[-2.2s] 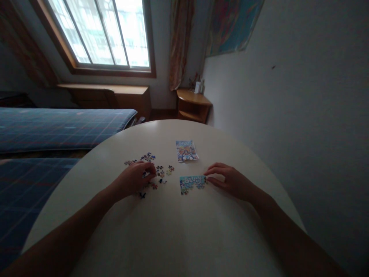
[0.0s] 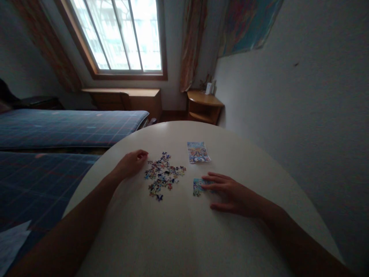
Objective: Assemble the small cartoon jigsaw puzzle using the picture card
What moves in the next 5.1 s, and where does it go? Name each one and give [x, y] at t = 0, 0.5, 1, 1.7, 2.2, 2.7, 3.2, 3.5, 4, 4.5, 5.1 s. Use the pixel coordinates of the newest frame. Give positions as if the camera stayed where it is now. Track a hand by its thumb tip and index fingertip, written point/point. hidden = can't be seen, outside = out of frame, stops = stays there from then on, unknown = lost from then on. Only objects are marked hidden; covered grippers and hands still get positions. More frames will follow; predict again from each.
left hand: [146, 157]/[148, 155] [151, 161]/[151, 162] [155, 163]/[153, 163] [155, 174]/[154, 176] [160, 179]/[161, 179] [153, 172]/[151, 176] [150, 170]/[150, 170] [148, 174]/[148, 173] [145, 163]/[145, 165] [158, 163]/[159, 156] [151, 161]/[155, 159]

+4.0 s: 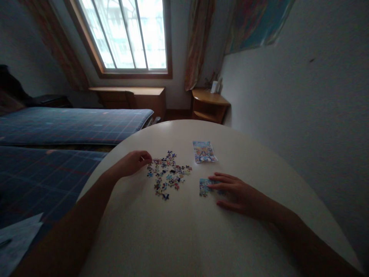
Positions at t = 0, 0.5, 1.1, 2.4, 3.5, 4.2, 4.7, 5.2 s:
left hand: [151, 161]/[150, 163] [163, 161]/[164, 155] [156, 159]/[160, 157] [151, 153]/[151, 152] [167, 164]/[167, 163] [177, 179]/[177, 179] [174, 172]/[173, 174] [164, 197]/[173, 164]

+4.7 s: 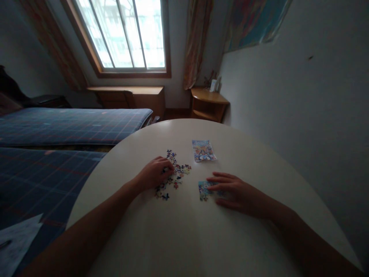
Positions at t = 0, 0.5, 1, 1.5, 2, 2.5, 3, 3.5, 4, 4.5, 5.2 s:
left hand: [174, 171]/[172, 173] [163, 197]/[172, 163] [162, 186]/[167, 157] [167, 175]/[169, 161] [168, 173]/[172, 162] [172, 175]/[177, 173] [171, 173]/[174, 171] [172, 172]/[172, 172] [173, 172]/[171, 171] [171, 170]/[172, 171] [169, 166]/[169, 167]
right hand: [218, 203]/[207, 190] [217, 204]/[207, 191] [217, 203]/[207, 191] [218, 203]/[207, 188] [218, 202]/[210, 175] stops

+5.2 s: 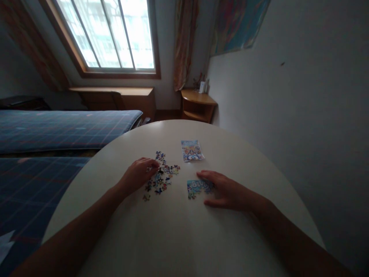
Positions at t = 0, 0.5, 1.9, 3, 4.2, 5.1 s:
left hand: [158, 168]/[158, 168] [158, 167]/[159, 168] [156, 168]/[157, 166] [139, 160]/[143, 156] [140, 160]/[141, 161] [147, 164]/[149, 165]
right hand: [206, 203]/[196, 175] [206, 205]/[197, 175] [206, 204]/[197, 175] [206, 203]/[197, 176] [206, 203]/[197, 176] [204, 194]/[196, 181]

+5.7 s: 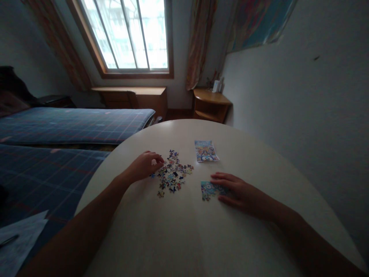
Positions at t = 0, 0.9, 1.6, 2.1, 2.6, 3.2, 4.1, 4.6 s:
small jigsaw piece: hidden [169, 175] [202, 187] [220, 182] [216, 188] [219, 193] stops
left hand: [163, 164]/[163, 165] [169, 178]/[170, 175] [199, 188]/[197, 189] [201, 215]/[212, 203] [199, 221]/[213, 202] stops
right hand: [219, 198]/[209, 182] [219, 197]/[209, 183] [205, 194]/[199, 186] [221, 185]/[217, 184] [215, 190]/[215, 192] [219, 199]/[215, 192] [225, 201]/[217, 199] [233, 198]/[226, 196]

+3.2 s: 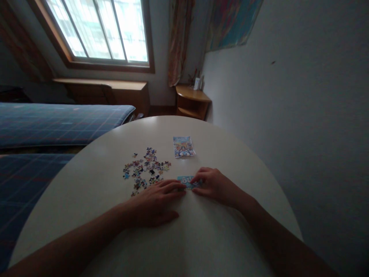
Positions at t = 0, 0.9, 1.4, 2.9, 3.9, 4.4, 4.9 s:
left hand: [174, 215]/[189, 195] [175, 216]/[190, 195] [175, 215]/[189, 195] [174, 200]/[182, 193] [139, 158]/[140, 158] [137, 160]/[138, 158] [136, 159]/[134, 157]
right hand: [195, 191]/[191, 185] [199, 193]/[192, 191] [206, 189]/[201, 187] [199, 187]/[196, 187] [201, 181]/[197, 177] stops

